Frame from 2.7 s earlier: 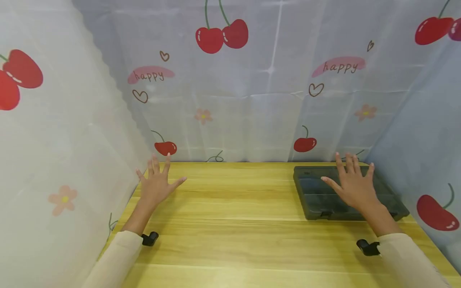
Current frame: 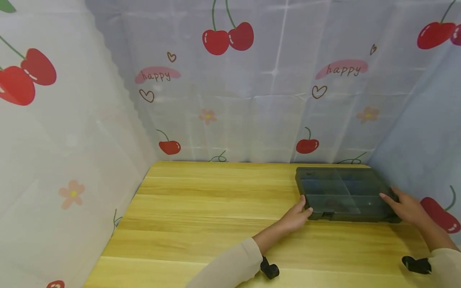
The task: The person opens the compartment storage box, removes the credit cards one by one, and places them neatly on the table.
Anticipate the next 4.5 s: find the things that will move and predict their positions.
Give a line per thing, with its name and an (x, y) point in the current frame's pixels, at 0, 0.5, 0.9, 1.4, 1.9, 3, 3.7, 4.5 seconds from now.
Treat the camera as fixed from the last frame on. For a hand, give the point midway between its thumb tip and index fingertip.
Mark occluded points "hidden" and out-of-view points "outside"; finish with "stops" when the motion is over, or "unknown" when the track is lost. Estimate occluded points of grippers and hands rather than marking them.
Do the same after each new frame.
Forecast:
gray translucent compartment storage box: (348, 194) (342, 195) (330, 196) (316, 199) (302, 202) (269, 204) (252, 203) (245, 203)
left hand: (311, 201) (303, 199) (292, 201) (277, 204) (261, 207) (227, 208) (210, 207) (201, 201)
right hand: (390, 189) (383, 191) (371, 192) (357, 197) (342, 201) (309, 203) (291, 201) (285, 201)

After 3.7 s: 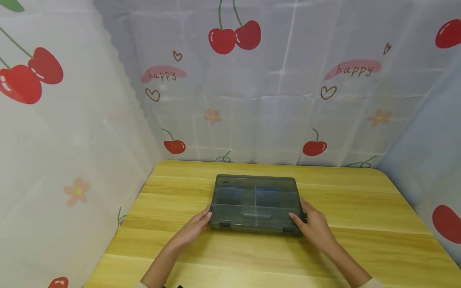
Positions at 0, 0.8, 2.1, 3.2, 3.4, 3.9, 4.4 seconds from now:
left hand: (213, 208) (205, 202) (212, 188) stops
right hand: (297, 205) (290, 205) (284, 228) (282, 231) (282, 231) (282, 237) (282, 239)

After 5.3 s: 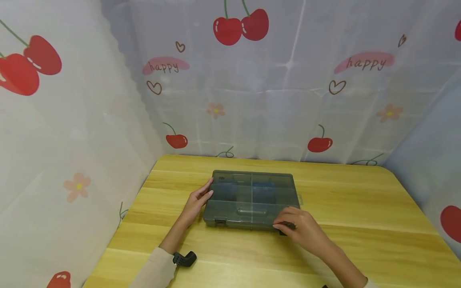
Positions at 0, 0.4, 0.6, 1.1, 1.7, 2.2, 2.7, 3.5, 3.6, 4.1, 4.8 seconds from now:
right hand: (276, 228) (263, 227) (256, 228) (236, 226) (223, 223) (220, 224) (221, 225) (222, 223) (222, 223) (222, 223) (224, 229)

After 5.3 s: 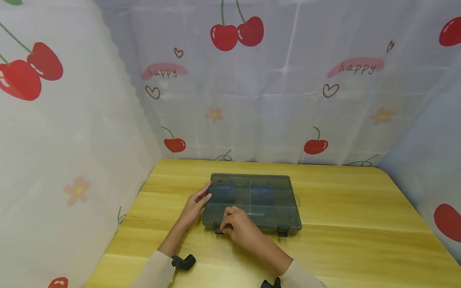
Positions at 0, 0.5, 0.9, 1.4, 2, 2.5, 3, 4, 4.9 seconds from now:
left hand: (213, 188) (213, 188) (210, 188) (204, 195) (202, 207) (204, 211) (204, 212) unknown
right hand: (223, 232) (225, 229) (247, 222) (282, 213) (303, 212) (301, 218) (300, 220) (300, 224) (303, 218)

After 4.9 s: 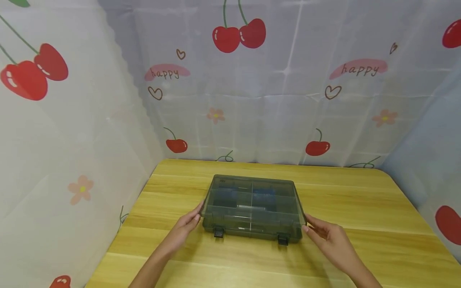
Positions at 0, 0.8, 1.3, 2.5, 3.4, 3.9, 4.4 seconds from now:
left hand: (204, 207) (206, 187) (207, 178) (213, 164) (217, 168) (218, 170) (218, 173)
right hand: (304, 219) (308, 197) (308, 183) (306, 165) (299, 169) (295, 173) (296, 176)

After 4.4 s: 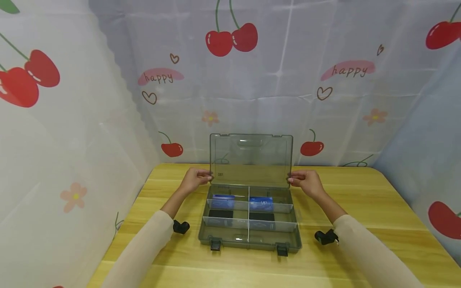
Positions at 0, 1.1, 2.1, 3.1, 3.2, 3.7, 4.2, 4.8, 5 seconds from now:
gray translucent compartment storage box: (250, 209) (250, 216) stops
left hand: (214, 176) (211, 184) (210, 188) (208, 191) (207, 193) (205, 199) (206, 204) stops
right hand: (291, 177) (292, 183) (290, 186) (289, 190) (290, 190) (294, 187) (292, 189) (281, 196) (278, 198)

